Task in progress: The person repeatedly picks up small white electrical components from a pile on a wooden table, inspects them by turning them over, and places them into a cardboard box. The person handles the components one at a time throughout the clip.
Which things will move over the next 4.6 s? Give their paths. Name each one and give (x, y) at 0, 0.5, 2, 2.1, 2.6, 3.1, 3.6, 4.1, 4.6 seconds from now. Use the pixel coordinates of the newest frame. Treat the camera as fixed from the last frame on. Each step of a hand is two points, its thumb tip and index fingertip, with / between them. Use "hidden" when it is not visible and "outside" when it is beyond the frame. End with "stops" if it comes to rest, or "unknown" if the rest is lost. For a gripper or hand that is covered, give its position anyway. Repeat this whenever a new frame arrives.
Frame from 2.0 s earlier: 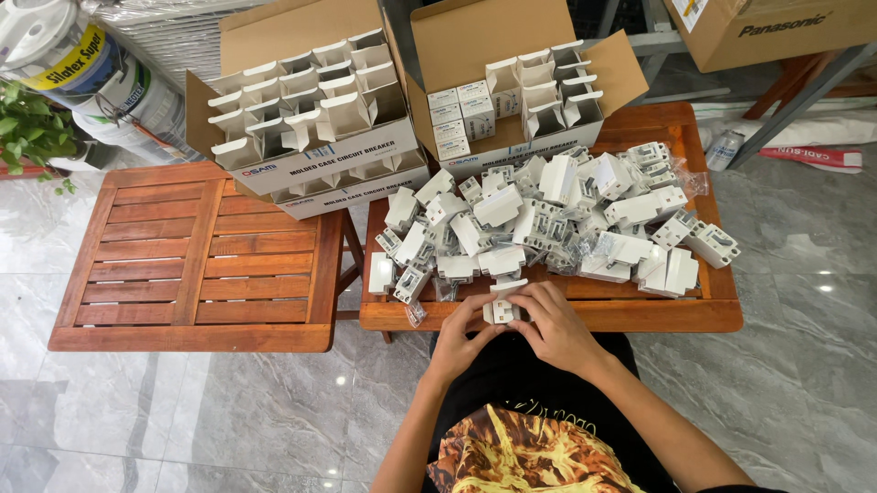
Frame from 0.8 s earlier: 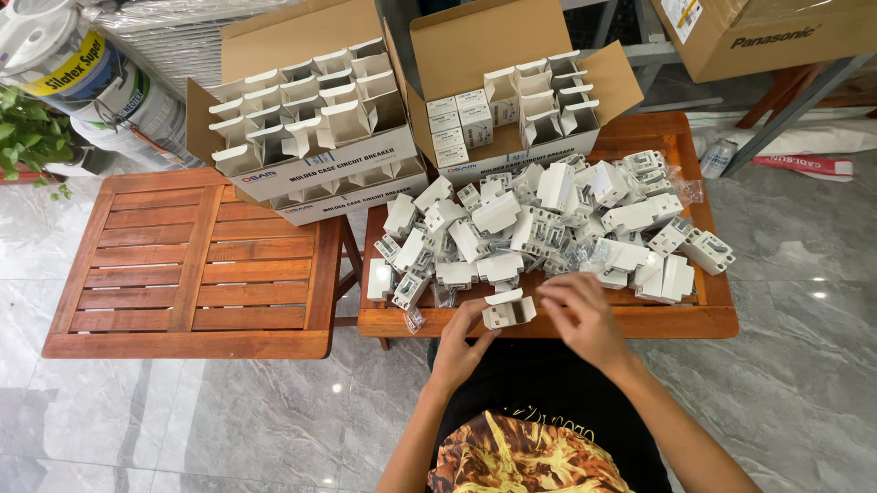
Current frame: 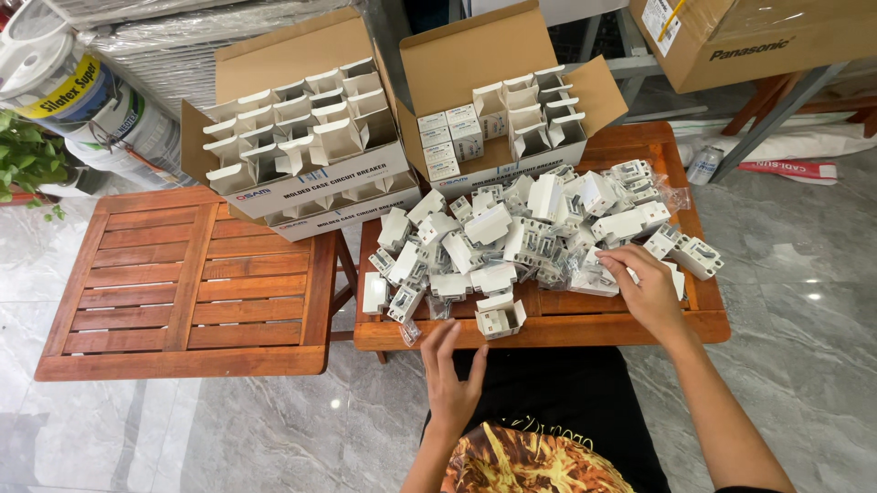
small clear bag of screws: (600, 256) (550, 324) (538, 318) (535, 318) (518, 323) (504, 322) (489, 328) hidden hidden
left hand: (483, 346)/(460, 325) (545, 334)/(550, 330) (526, 323)/(537, 308) (526, 322)/(536, 313) (499, 322)/(527, 323) (493, 340)/(488, 314) (490, 337)/(484, 316) (493, 340)/(491, 325) (489, 338)/(474, 332)
right hand: (606, 262)/(596, 255) (546, 313)/(537, 317) (542, 310)/(532, 307) (544, 318)/(531, 309) (534, 336)/(521, 323) (511, 320)/(513, 329) (500, 326)/(512, 320) (521, 333)/(514, 319) (511, 336)/(520, 319)

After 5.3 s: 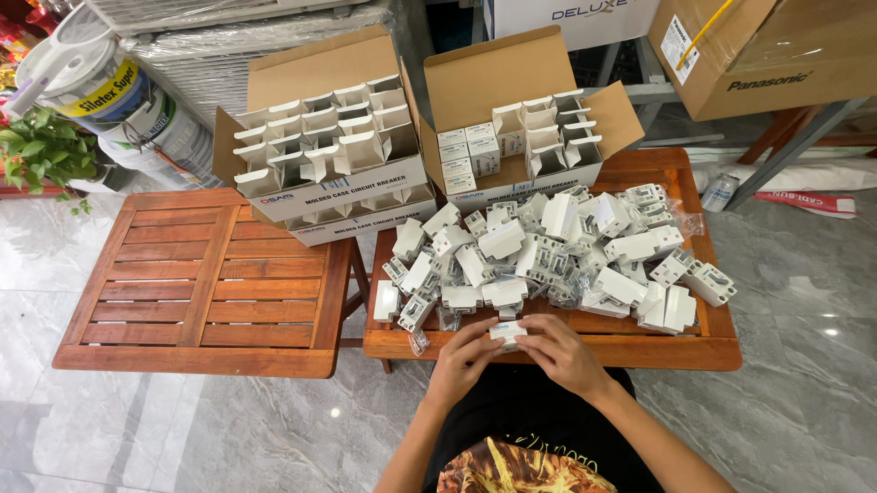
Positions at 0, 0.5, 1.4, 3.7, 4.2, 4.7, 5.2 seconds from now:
small white cardboard box: (507, 334) (508, 333) (505, 319) (487, 159) (485, 169) stops
small white cardboard box: (545, 160) (545, 160) (545, 160) (545, 160) (545, 151) (535, 140) (528, 178)
left hand: (498, 349)/(504, 341) (501, 349)/(504, 343) (502, 337)/(489, 305) unknown
right hand: (520, 348)/(516, 341) (522, 350)/(517, 342) (526, 340)/(528, 301) (496, 164)/(496, 147) (545, 130)/(545, 113) (560, 120)/(551, 120) (540, 162)/(529, 165)

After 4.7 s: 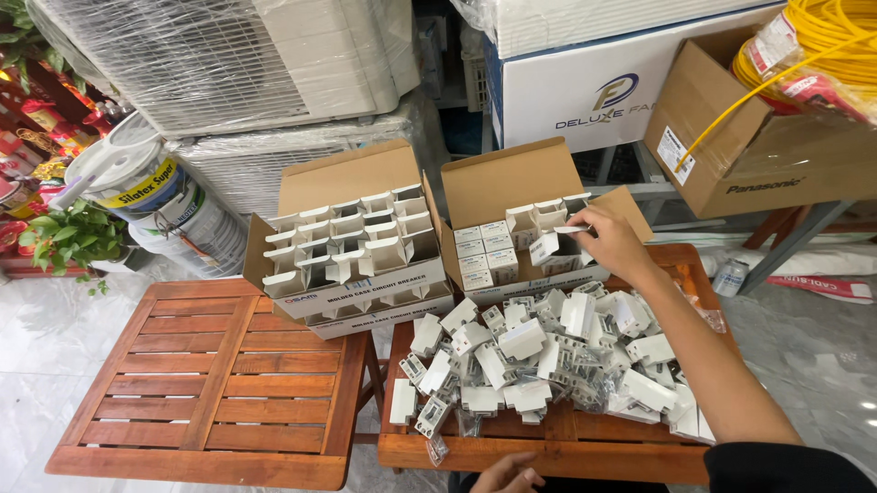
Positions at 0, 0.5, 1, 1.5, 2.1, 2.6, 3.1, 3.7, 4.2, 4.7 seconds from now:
small white cardboard box: (555, 248) (558, 297) (590, 453) (611, 476) stops
white circuit breaker: (650, 390) (650, 390) (650, 390) (651, 397) (689, 394) (606, 465) (597, 454) (599, 457) (599, 458) (621, 462)
left hand: (533, 472)/(535, 456) (530, 458)/(534, 440) (565, 483)/(568, 478) (592, 489)/(596, 479) (608, 485)/(614, 476) outside/(605, 444) outside/(595, 452) outside/(597, 449) outside/(593, 453) outside/(612, 450)
right hand: (578, 230)/(569, 229) (564, 273)/(553, 276) (581, 416)/(573, 413) (650, 416)/(656, 382) (703, 424)/(706, 394) (636, 475)/(631, 448) (611, 439)/(600, 427) (613, 445)/(604, 422) (613, 477)/(613, 428) (634, 460)/(603, 443)

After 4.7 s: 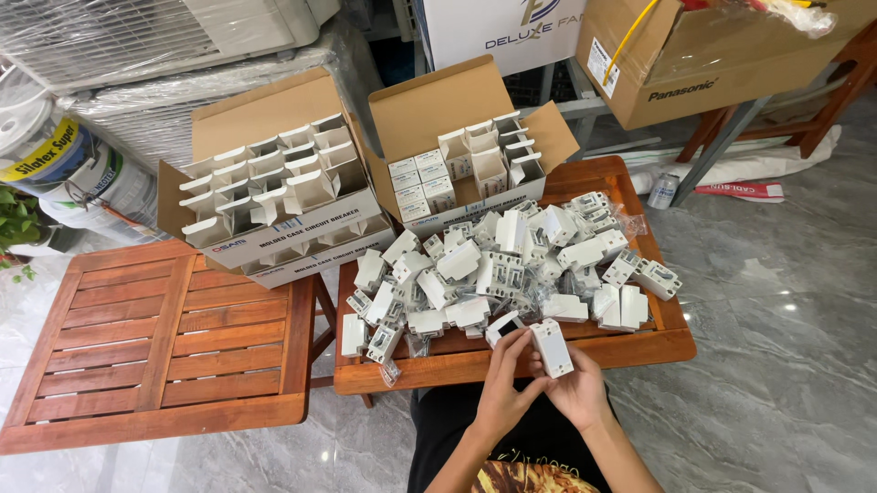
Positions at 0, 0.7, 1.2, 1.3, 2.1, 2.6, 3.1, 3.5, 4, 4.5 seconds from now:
left hand: (548, 376)/(532, 331) (551, 378)/(534, 329) (554, 384)/(537, 332) (552, 383)/(543, 339) (552, 381)/(525, 324) (555, 388)/(537, 329) (555, 380)/(530, 324) (554, 382)/(534, 327) (550, 377)/(532, 329) (539, 371)/(542, 348)
right hand: (558, 341)/(533, 333) (555, 344)/(545, 331) (564, 347)/(546, 338) (563, 349)/(547, 333) (548, 373)/(554, 320) (546, 363)/(550, 330) (566, 333)/(545, 321) (547, 352)/(545, 324) (543, 377)/(559, 318) (534, 386)/(556, 341)

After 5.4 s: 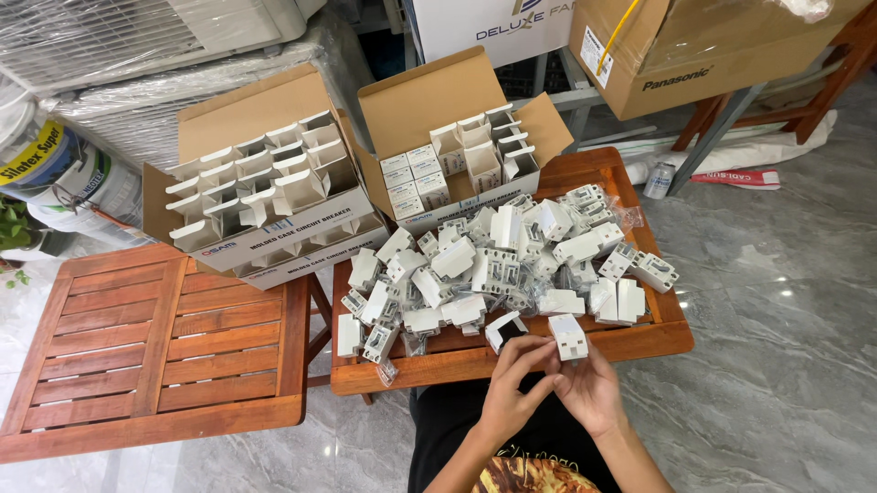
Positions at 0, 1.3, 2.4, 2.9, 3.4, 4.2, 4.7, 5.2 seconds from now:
white circuit breaker: (567, 337) (555, 356) (545, 358) (546, 317) (520, 324) (500, 341) stops
small clear bag of screws: hidden hidden hidden hidden hidden (532, 291) (532, 291) (552, 302)
left hand: (557, 374)/(555, 344) (534, 354)/(541, 353) (547, 381)/(540, 354) (512, 355)/(504, 337) (498, 350)/(492, 330) (503, 358)/(493, 331) (502, 355)/(498, 327) (497, 353)/(494, 330)
right hand: (584, 340)/(564, 329) (576, 353)/(574, 340) (554, 354)/(548, 324) (561, 322)/(552, 299) (534, 333)/(530, 302) (505, 355)/(489, 331) (510, 356)/(507, 341) (543, 302)/(555, 304)

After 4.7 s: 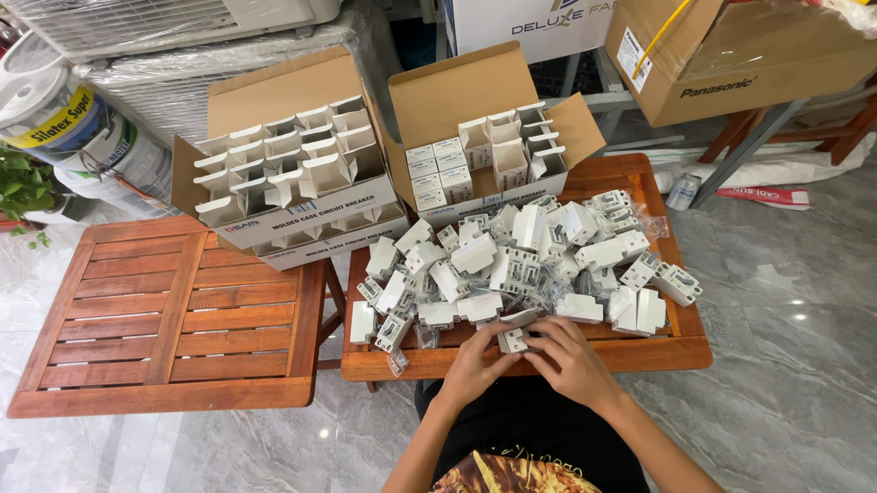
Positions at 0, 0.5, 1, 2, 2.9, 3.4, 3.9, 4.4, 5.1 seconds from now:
small clear bag of screws: (554, 292) (571, 306) (563, 296) (538, 310) (520, 328) (513, 342) (513, 342) (513, 338) hidden
left hand: (518, 355)/(515, 326) (512, 352)/(511, 328) (529, 334)/(517, 300) (533, 315)/(538, 307) (509, 335)/(508, 323) (512, 347)/(506, 335) (513, 347)/(509, 330) (515, 346)/(509, 326) (519, 353)/(518, 336)
right hand: (525, 356)/(523, 341) (561, 305)/(573, 308) (578, 296)/(564, 282) (546, 313)/(533, 302) (540, 330)/(540, 331) (532, 327)/(542, 327) (531, 329)/(538, 325) (532, 328)/(535, 331) (540, 343)/(529, 331)

